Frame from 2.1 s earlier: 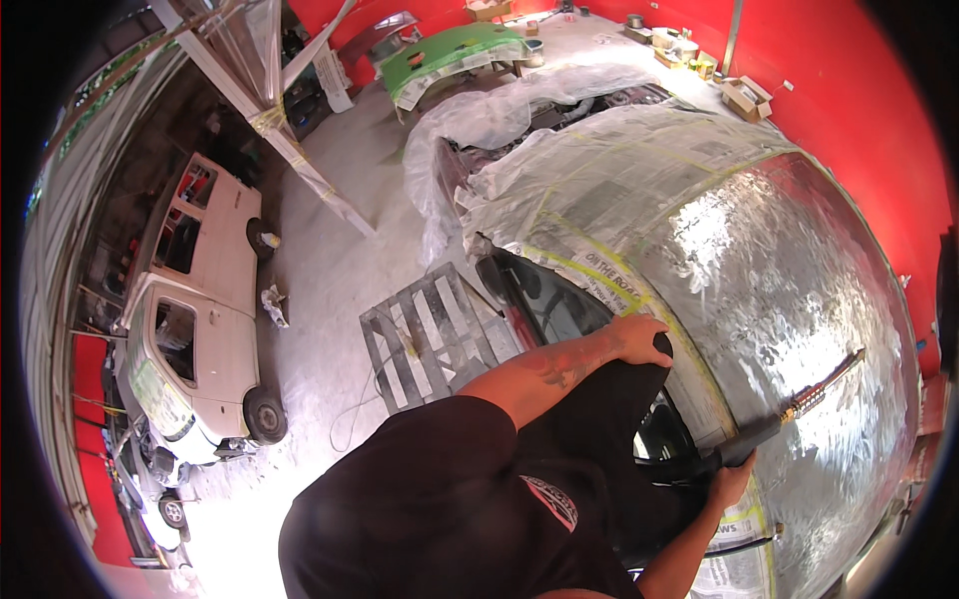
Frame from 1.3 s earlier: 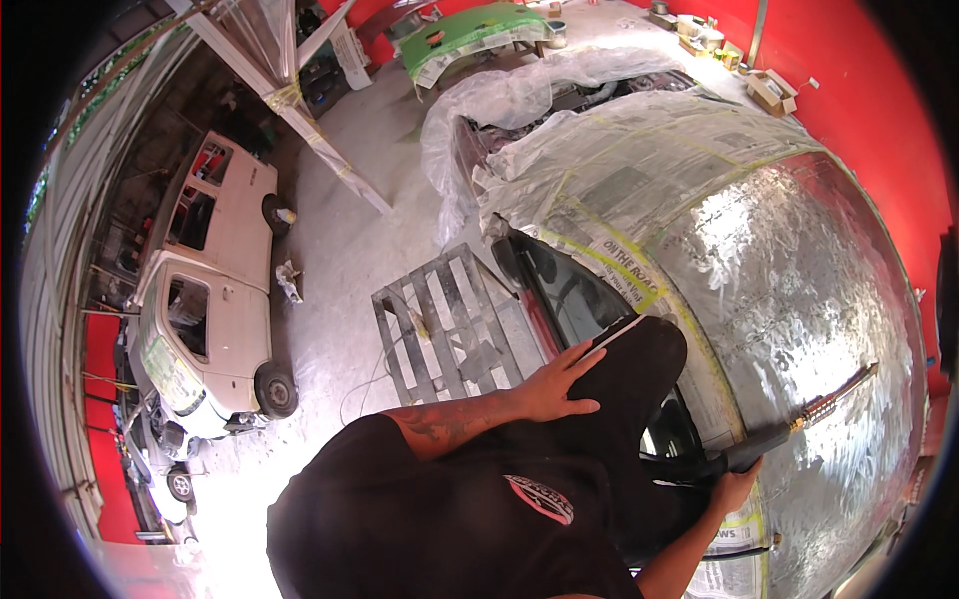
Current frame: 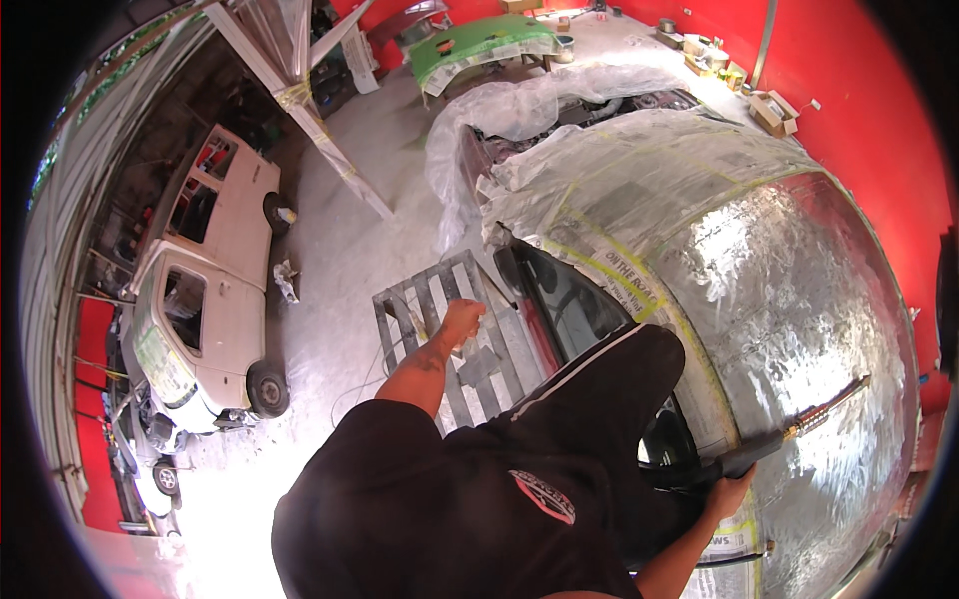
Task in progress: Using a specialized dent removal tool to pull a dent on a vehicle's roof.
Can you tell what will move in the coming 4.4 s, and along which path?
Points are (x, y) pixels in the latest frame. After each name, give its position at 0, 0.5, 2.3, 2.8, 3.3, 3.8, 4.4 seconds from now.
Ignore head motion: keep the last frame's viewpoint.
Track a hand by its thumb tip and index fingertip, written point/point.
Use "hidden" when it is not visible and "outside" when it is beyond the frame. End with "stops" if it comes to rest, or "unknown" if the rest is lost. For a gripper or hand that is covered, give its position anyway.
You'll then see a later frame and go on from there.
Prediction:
left hand: (482, 309)/(471, 314) (575, 463)/(540, 428) (587, 383)/(556, 385) (504, 406)/(514, 432) (576, 413)/(548, 374) (644, 433)/(654, 370) (593, 482)/(604, 465)

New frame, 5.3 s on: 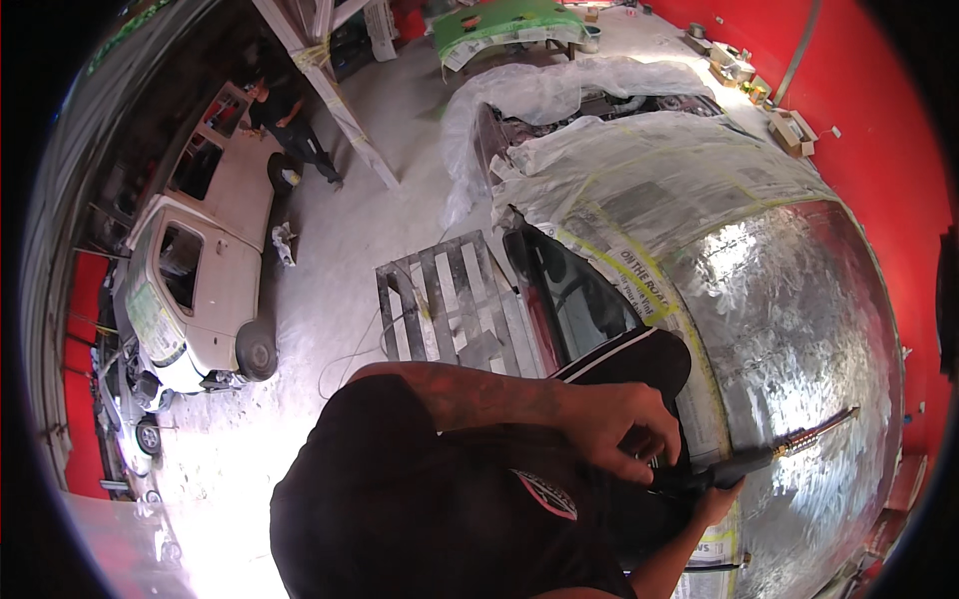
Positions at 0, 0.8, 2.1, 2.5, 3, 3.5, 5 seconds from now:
dent puller gun with slide hammer: (773, 452) (764, 447) (764, 442) (767, 434) stops
left hand: (636, 484)/(660, 466) (621, 386)/(617, 385) (676, 370)/(685, 363) (679, 358)/(686, 349) (680, 360)/(687, 351) (676, 354)/(689, 341) (578, 394)/(616, 381)
right hand: (713, 476)/(744, 478) (707, 486)/(734, 469) (700, 468)/(732, 462) (701, 457)/(734, 452) stops

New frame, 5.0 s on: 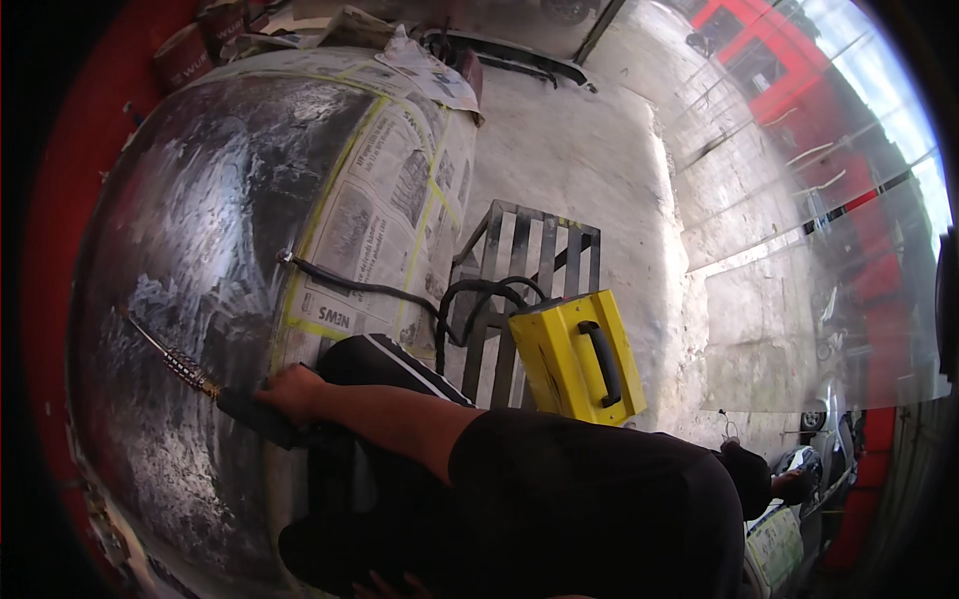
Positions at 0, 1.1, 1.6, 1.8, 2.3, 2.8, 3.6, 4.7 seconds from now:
dent puller gun with slide hammer: (219, 395) (218, 393) (217, 394) (215, 402) (213, 398) (215, 395) (216, 394) (231, 377)
left hand: (406, 574)/(369, 573) (313, 535)/(269, 549) (317, 524)/(298, 511) (376, 500)/(381, 490) outside (264, 521)/(250, 514) (341, 561)/(297, 566) outside
right hand: (293, 419)/(258, 399) (288, 417)/(259, 398) (282, 414)/(259, 399) (282, 416)/(261, 403) (285, 418)/(255, 401) (284, 416)/(261, 399) (287, 417)/(259, 399) (300, 397)/(265, 382)

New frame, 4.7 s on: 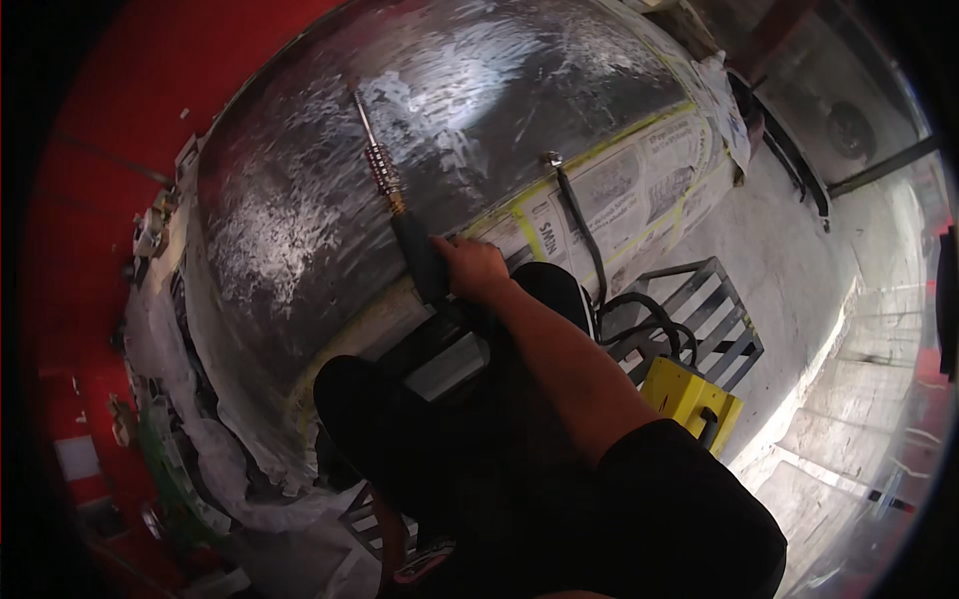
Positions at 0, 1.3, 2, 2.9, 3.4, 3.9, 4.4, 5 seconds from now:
dent puller gun with slide hammer: (400, 214) (418, 218) (419, 222) (421, 228) (417, 232) (415, 228) stops
left hand: (399, 576)/(388, 570) (325, 224)/(288, 212) (337, 194)/(303, 177) (355, 173)/(327, 152) (351, 151)/(329, 132) (353, 224)/(325, 196) (345, 225)/(312, 201) (361, 292)/(328, 260)
right hand: (448, 277)/(427, 242) (477, 280)/(444, 246) (476, 283)/(444, 247) stops

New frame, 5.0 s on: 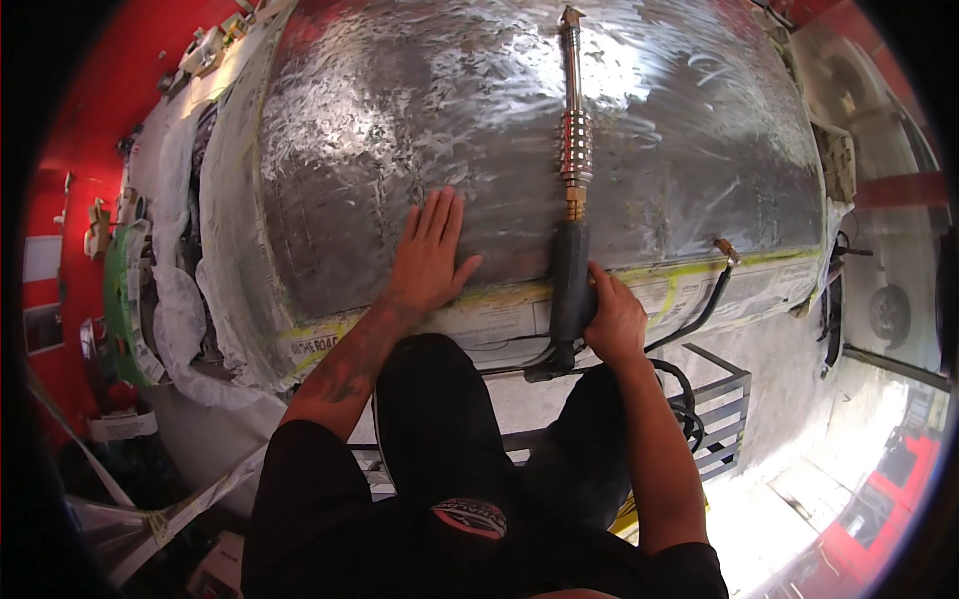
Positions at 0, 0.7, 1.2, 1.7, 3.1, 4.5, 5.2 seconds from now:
dent puller gun with slide hammer: (575, 214) (573, 212) (575, 206) (577, 208) (598, 218) (581, 209) (570, 210)
left hand: (475, 253)/(456, 196) (465, 205)/(438, 154) (435, 290)/(419, 236) (416, 188)/(384, 150) (391, 170)/(349, 143) (434, 207)/(397, 165) (433, 176)/(396, 138)
right hand: (594, 314)/(589, 261) (596, 310)/(589, 260) (595, 306)/(589, 256) (600, 314)/(592, 259) (601, 319)/(609, 271) (601, 310)/(596, 260) (592, 310)/(586, 258)

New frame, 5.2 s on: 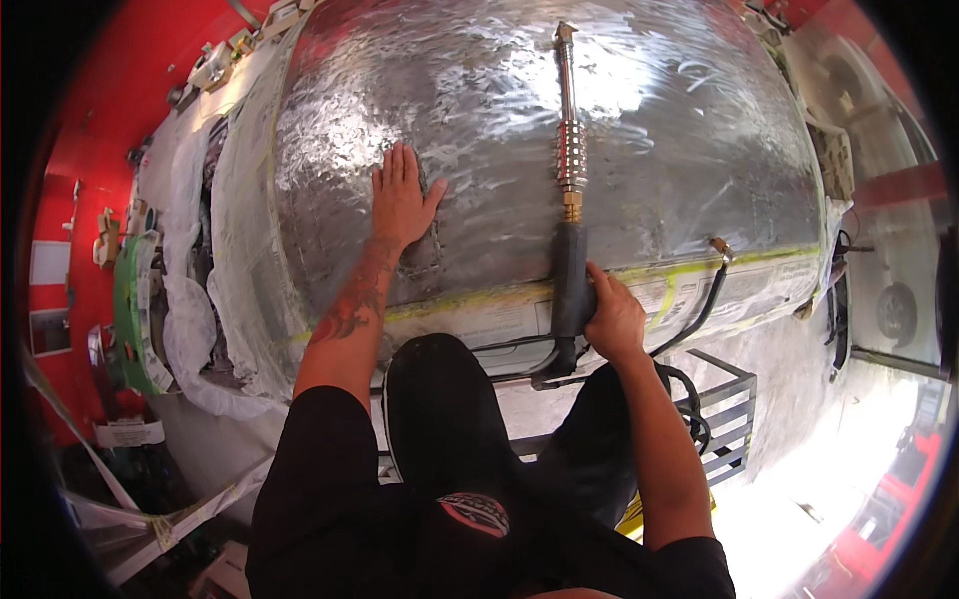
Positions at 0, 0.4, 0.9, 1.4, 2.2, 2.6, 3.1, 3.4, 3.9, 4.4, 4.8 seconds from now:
dent puller gun with slide hammer: (572, 216) (577, 207) (554, 290) (516, 331) (421, 165) (425, 194) (457, 245) (418, 204) (425, 233) (495, 262) (494, 267)
left hand: (442, 186)/(407, 150) (450, 232)/(410, 194) (492, 309)/(437, 246) (491, 279)/(475, 234) (460, 162)/(432, 141) (460, 182)/(436, 162) (484, 207)/(456, 183) (459, 180)/(425, 159) (460, 202)/(428, 174) (493, 227)/(477, 199) (496, 222)/(475, 193)
right hand: (596, 312)/(588, 261) (601, 307)/(594, 262) (591, 416)/(605, 369) (567, 487)/(584, 420) (327, 472)/(422, 229) (430, 495)/(513, 286) (519, 556)/(627, 314) (445, 486)/(450, 244) (451, 523)/(459, 264) (550, 521)/(598, 384) (525, 533)/(595, 386)

